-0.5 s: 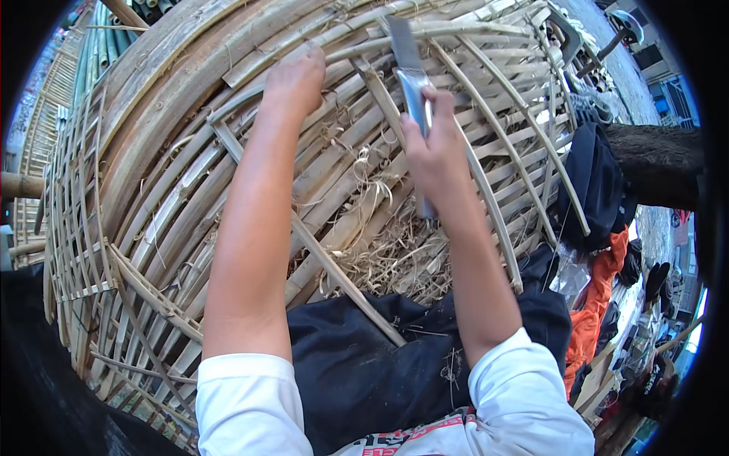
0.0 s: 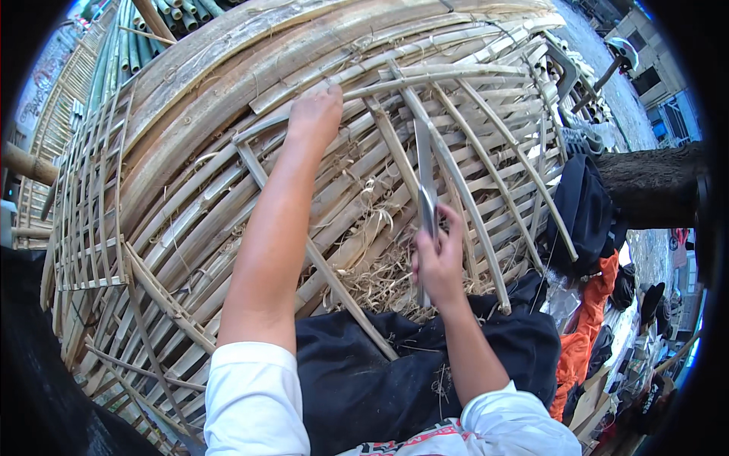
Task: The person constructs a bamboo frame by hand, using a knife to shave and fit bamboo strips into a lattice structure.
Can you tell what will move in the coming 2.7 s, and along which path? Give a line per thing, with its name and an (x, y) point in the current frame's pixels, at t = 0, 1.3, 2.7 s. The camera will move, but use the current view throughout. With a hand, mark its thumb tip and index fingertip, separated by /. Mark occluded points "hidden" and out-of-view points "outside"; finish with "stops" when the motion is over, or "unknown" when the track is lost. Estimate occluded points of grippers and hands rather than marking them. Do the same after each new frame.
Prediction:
broad steel knife: (427, 199) (422, 138) (419, 135)
right hand: (418, 237)/(436, 207) (415, 169)/(428, 146) (419, 158)/(431, 138)

